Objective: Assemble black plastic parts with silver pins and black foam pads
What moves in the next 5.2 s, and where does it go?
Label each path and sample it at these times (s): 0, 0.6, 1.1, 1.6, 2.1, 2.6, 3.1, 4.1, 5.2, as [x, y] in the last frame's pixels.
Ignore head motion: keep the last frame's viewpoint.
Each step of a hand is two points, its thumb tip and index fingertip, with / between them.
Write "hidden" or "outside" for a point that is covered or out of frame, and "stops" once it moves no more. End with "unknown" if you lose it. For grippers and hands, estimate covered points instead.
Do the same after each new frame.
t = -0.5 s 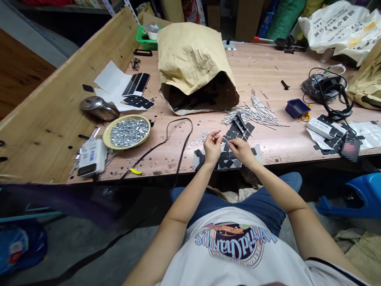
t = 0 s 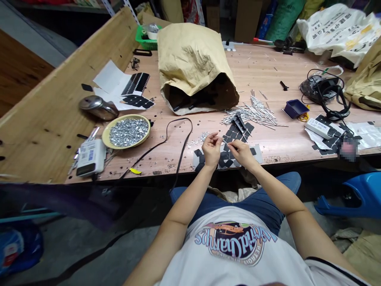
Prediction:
black plastic part with silver pin: [229, 145] [229, 146] [229, 146] [235, 144] [246, 143] [243, 152] [242, 151] [241, 154] [242, 156]
left hand: [221, 137]/[217, 134] [222, 137]/[216, 134] [221, 138]/[217, 132] [215, 134]/[214, 132] [236, 153]/[237, 152] [237, 145]/[236, 148] [238, 144]/[235, 148] [238, 151]/[234, 141] [241, 155]/[239, 154]
right hand: [227, 145]/[225, 149] [226, 146]/[224, 149] [227, 146]/[224, 149] [233, 143]/[231, 147] [245, 141]/[243, 145] [243, 153]/[241, 155] [241, 153]/[238, 155] [240, 155]/[240, 158] [239, 156]/[240, 162]

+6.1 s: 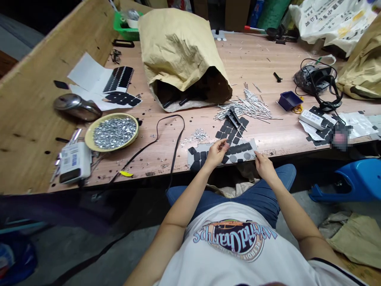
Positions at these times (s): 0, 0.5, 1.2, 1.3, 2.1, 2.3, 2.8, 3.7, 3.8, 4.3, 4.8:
black plastic part with silver pin: [256, 155] [252, 153] [239, 164] [242, 159] [236, 159] hidden hidden hidden hidden hidden hidden
black plastic part with silver pin: [235, 116] [235, 116] [235, 116] [235, 116] [235, 116] [235, 116] [237, 117] [227, 143] [228, 143] [230, 149] [230, 150]
left hand: [230, 144]/[228, 141] [222, 141]/[223, 140] [221, 142]/[223, 142] [223, 144]/[225, 144] [234, 151]/[232, 155] [232, 163]/[230, 165] [209, 140]/[210, 140] [220, 135]/[214, 134] [221, 136]/[214, 134] [225, 144]/[220, 134] [227, 146]/[222, 132]
right hand: [251, 160]/[248, 154] [247, 159]/[242, 155] [243, 162]/[238, 158] [240, 164]/[235, 158] [237, 167]/[231, 158] [241, 151]/[234, 146] [243, 124]/[243, 129] [225, 144]/[221, 143] [226, 145]/[221, 143] [228, 149]/[224, 152] [228, 151]/[227, 154]

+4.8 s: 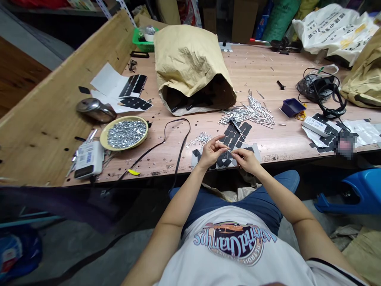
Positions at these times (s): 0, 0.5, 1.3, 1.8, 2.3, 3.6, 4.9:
black plastic part with silver pin: [232, 153] [233, 154] [234, 157] [234, 159] [248, 160] [239, 160] hidden
black plastic part with silver pin: [235, 126] [235, 126] [235, 126] [235, 126] [235, 126] [235, 126] [237, 138]
left hand: [229, 149]/[225, 136] [229, 151]/[228, 137] [230, 154]/[229, 139] [233, 152]/[231, 156] [229, 149]/[230, 148] [227, 147]/[228, 149] [209, 141]/[211, 142]
right hand: [230, 154]/[229, 157] [229, 155]/[234, 159] [233, 156]/[233, 163] [232, 161]/[232, 160] [249, 163]/[245, 159] [239, 164]/[232, 160] [237, 142]/[229, 138]

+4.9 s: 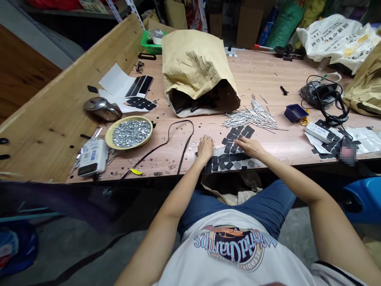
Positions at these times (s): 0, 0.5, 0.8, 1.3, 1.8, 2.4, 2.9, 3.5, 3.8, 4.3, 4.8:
black plastic part with silver pin: [239, 141] [229, 151] [229, 151] [231, 154] [231, 154] [232, 154] [240, 161] [247, 163] [250, 162] [241, 166] hidden
left hand: [211, 143]/[213, 145] [223, 144]/[218, 142] [224, 145]/[218, 142] [228, 149]/[222, 142] [228, 149]/[223, 143] [229, 150]/[228, 144] [235, 156]/[234, 155] [225, 148]/[226, 148] [225, 148]/[226, 148] [225, 149]/[226, 148] [216, 141]/[217, 140]
right hand: [239, 145]/[231, 141] [227, 152]/[223, 151] [228, 153]/[225, 153] [228, 154]/[229, 157] [229, 155]/[230, 158] [230, 154]/[232, 162] [244, 165]/[238, 160] [246, 164]/[242, 162] [245, 163]/[242, 161] [243, 165]/[239, 164] [230, 182]/[225, 181]

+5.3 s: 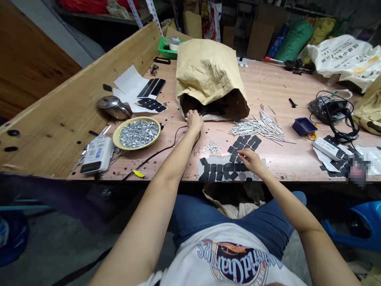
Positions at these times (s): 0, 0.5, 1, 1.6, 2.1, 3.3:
bunch of black plastic parts: hidden hidden [209, 112] [229, 135] [227, 142] [218, 151]
black plastic part with round head: hidden hidden hidden [213, 119] [220, 135] [220, 135]
left hand: [200, 116]/[199, 113] [204, 114]/[205, 114] [202, 116]/[204, 115] [204, 126]/[208, 121] [227, 144]/[224, 141] [229, 152]/[226, 150]
right hand: [238, 155]/[233, 154] [219, 117]/[217, 107] unknown

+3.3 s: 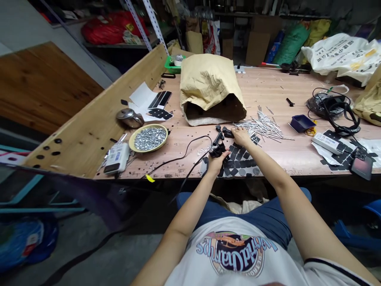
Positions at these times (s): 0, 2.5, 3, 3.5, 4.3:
bunch of black plastic parts: [218, 150] hidden [229, 164] [235, 166] [235, 170]
silver pin: hidden hidden hidden [260, 135] [241, 171]
right hand: [235, 135]/[232, 130] [244, 169]/[239, 169] unknown

